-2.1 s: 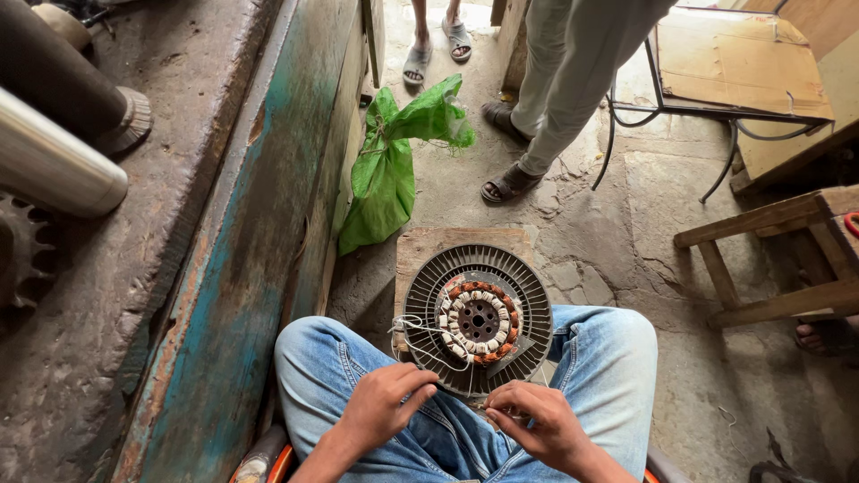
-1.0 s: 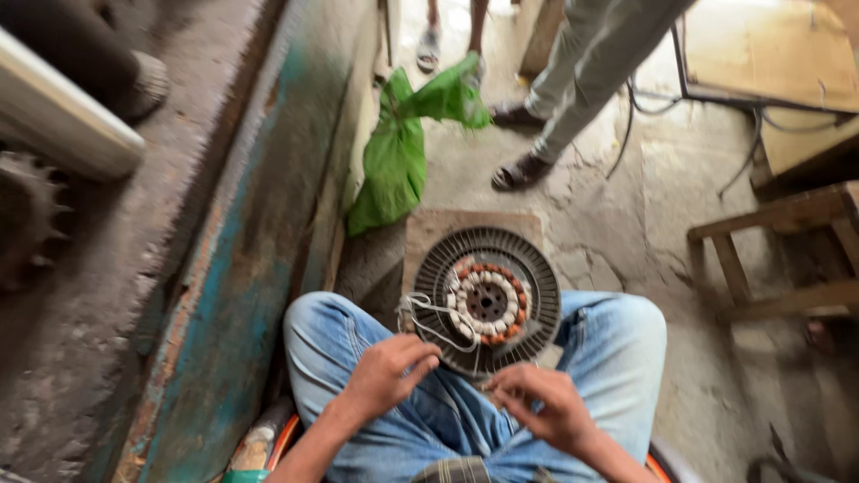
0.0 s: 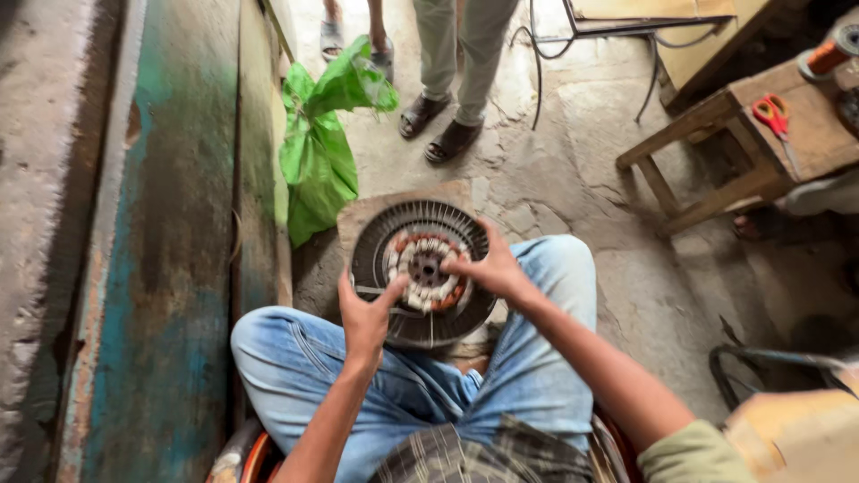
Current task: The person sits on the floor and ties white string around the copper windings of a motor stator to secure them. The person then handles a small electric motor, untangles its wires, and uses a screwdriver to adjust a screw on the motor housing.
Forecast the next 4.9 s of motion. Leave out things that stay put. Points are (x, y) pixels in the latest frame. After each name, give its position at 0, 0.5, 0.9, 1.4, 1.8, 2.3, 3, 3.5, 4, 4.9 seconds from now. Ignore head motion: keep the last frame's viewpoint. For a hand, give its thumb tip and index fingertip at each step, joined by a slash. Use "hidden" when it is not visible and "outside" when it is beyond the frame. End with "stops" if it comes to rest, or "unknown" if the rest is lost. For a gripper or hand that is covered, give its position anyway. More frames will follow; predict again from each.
copper-wound stator on round fan grille: (427, 271) (799, 162) (857, 441) outside hidden hidden hidden hidden hidden hidden
black and orange electric pump motor: hidden hidden hidden hidden (407, 125) (387, 189) (393, 198) (400, 200) (388, 201) (396, 206)
coil of yellow and grey wires: hidden hidden hidden hidden (295, 154) (329, 199) (341, 232) (335, 227) (326, 223) (322, 206)
left hand: (403, 274)/(362, 249) (703, 182)/(640, 84) (797, 449)/(757, 399) (546, 297)/(575, 271) (259, 151)/(167, 80) (358, 131)/(296, 100) (332, 167)/(321, 155) (333, 173)/(315, 158) (338, 169)/(320, 173) (342, 172)/(326, 154)
right hand: (444, 264)/(475, 216) (824, 162)/(843, 124) outside unknown

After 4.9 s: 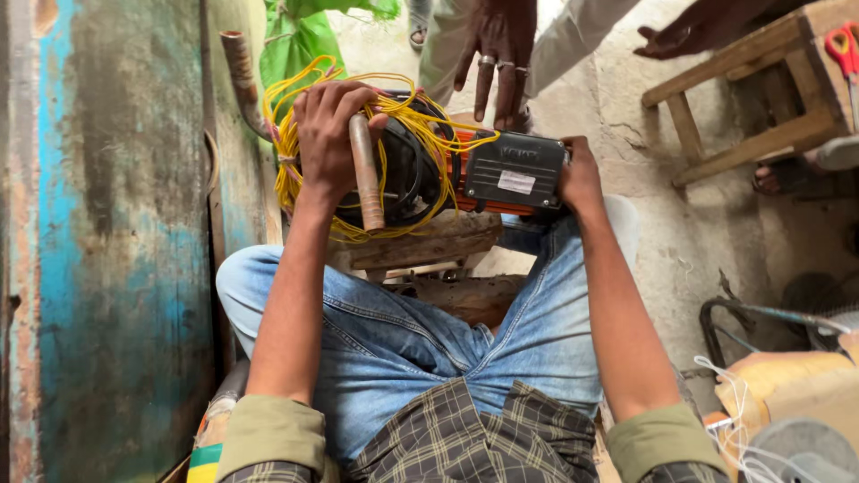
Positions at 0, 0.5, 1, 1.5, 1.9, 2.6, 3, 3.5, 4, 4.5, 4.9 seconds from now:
black and orange electric pump motor: (436, 164) (443, 163) (428, 161) (416, 176) (405, 189) (402, 168) (403, 168) (399, 178) (440, 196) (393, 179) (393, 179)
coil of yellow and grey wires: (360, 154) (369, 153) (357, 141) (356, 140) (350, 145) (342, 132) (337, 289) (121, 362) (461, 131) (495, 46) (534, 69)
beige tie string: hidden hidden hidden hidden hidden (271, 71) (189, 138) (83, 224) (268, 97) outside (465, 23)
left hand: (389, 119)/(373, 95) (393, 118)/(378, 96) (370, 78)/(358, 84) (367, 69)/(358, 72) (293, 126)/(253, 103) (271, 124)/(258, 111) (267, 340)/(243, 320) (102, 271)/(144, 263) (294, 10)/(315, 23) (473, 37)/(448, 30) (479, 84)/(463, 67)
right hand: (554, 150)/(562, 141) (572, 135)/(548, 142) (565, 144)/(536, 160) (538, 190)/(514, 195) (540, 185)/(512, 190) (527, 175)/(505, 182) (535, 189)/(521, 166) (458, 273)/(464, 233) (483, 266)/(490, 227) (548, 216)/(553, 193) (582, 151)/(631, 104)

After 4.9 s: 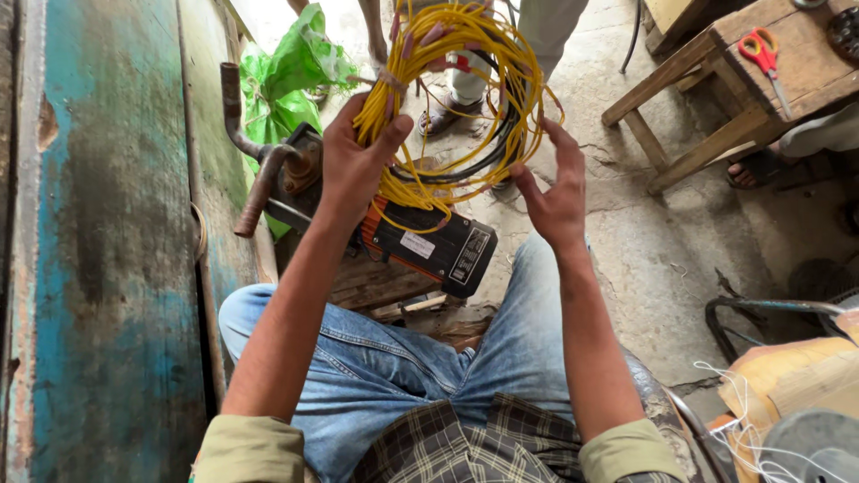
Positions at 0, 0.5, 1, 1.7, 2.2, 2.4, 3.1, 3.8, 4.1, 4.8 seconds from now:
coil of yellow and grey wires: (454, 105) (461, 139) (466, 150) (501, 132) (499, 149) (498, 151) (506, 162) (450, 201) stops
beige tie string: (389, 78) hidden hidden (492, 108) (490, 152) (482, 151) (459, 187) (473, 276) (474, 276) (477, 266)
left hand: (408, 123)/(399, 111) (470, 122)/(450, 95) (471, 138)/(461, 113) (483, 153)/(463, 115) (490, 195)/(463, 156) (480, 183)/(456, 148) (459, 216)/(438, 197) (465, 275)/(464, 270) stops
right hand: (516, 165)/(553, 120) (490, 128)/(486, 89) (502, 53)/(484, 44) (500, 132)/(511, 114) (508, 161)/(516, 158) (503, 166)/(513, 164) (480, 187)/(474, 180) (490, 276)/(481, 263) (496, 274)/(491, 267) (482, 275)/(488, 263)

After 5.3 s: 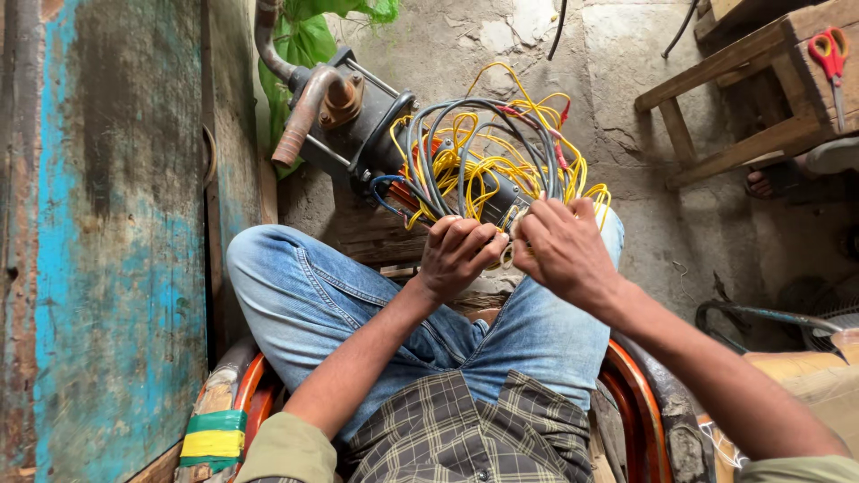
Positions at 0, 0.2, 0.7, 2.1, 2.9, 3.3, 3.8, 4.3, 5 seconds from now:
beige tie string: (510, 235) (516, 239) (517, 231) (521, 231) (530, 236) stops
right hand: (520, 240)/(529, 234) (574, 209)/(580, 199) (522, 250)/(530, 243) (528, 255)/(531, 245) (536, 252)/(542, 243) (535, 253)/(545, 245) (566, 243)/(567, 241) (533, 256)/(539, 245) (535, 259)/(539, 247)

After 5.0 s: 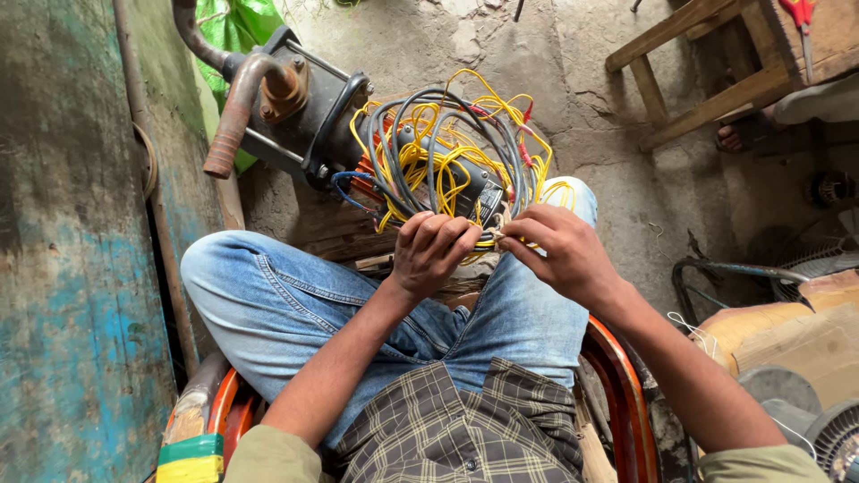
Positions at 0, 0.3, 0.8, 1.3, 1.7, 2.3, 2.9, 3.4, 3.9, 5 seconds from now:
beige tie string: (499, 231) (501, 236) (503, 226) (504, 228) (516, 214) (495, 228) (488, 228) (488, 237) (484, 233) (484, 248)
right hand: (508, 249)/(511, 236) (514, 245)/(513, 238) (508, 245)/(507, 234) (521, 231)/(522, 223) (578, 197)/(589, 184) (505, 228)/(512, 224) (496, 240)/(502, 230) (500, 277)/(506, 272) (492, 255)/(495, 239) (489, 282)/(493, 274)

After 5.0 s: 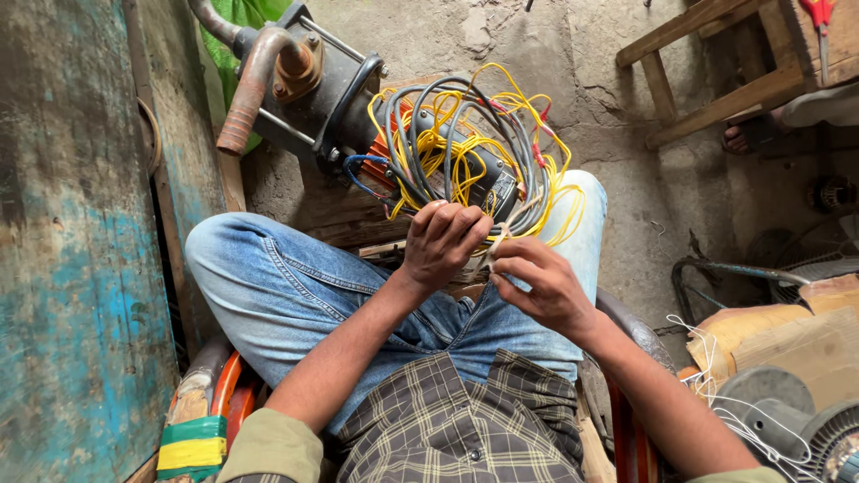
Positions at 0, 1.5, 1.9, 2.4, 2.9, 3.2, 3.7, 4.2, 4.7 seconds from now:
coil of yellow and grey wires: (462, 150) (468, 153) (467, 149) (464, 155) (465, 151) (470, 158) (473, 177) (474, 185) (493, 187)
beige tie string: (497, 244) (500, 238) (500, 237) (502, 279) (497, 264) (502, 266) (527, 275) (690, 248) hidden
left hand: (479, 225)/(488, 215) (478, 229)/(495, 209) (477, 228)/(493, 209) (473, 228)/(491, 210) (475, 229)/(492, 212) (482, 233)/(495, 214) (493, 244)/(503, 228) (484, 246)/(496, 233) (504, 247)/(518, 236)
right hand: (501, 279)/(504, 271) (514, 294)/(519, 285) (504, 266)/(507, 253) (521, 326)/(520, 285) (511, 243)/(518, 231) (507, 242)/(515, 240) (558, 218)/(566, 217) (614, 209)/(623, 186) (632, 238)/(649, 202)

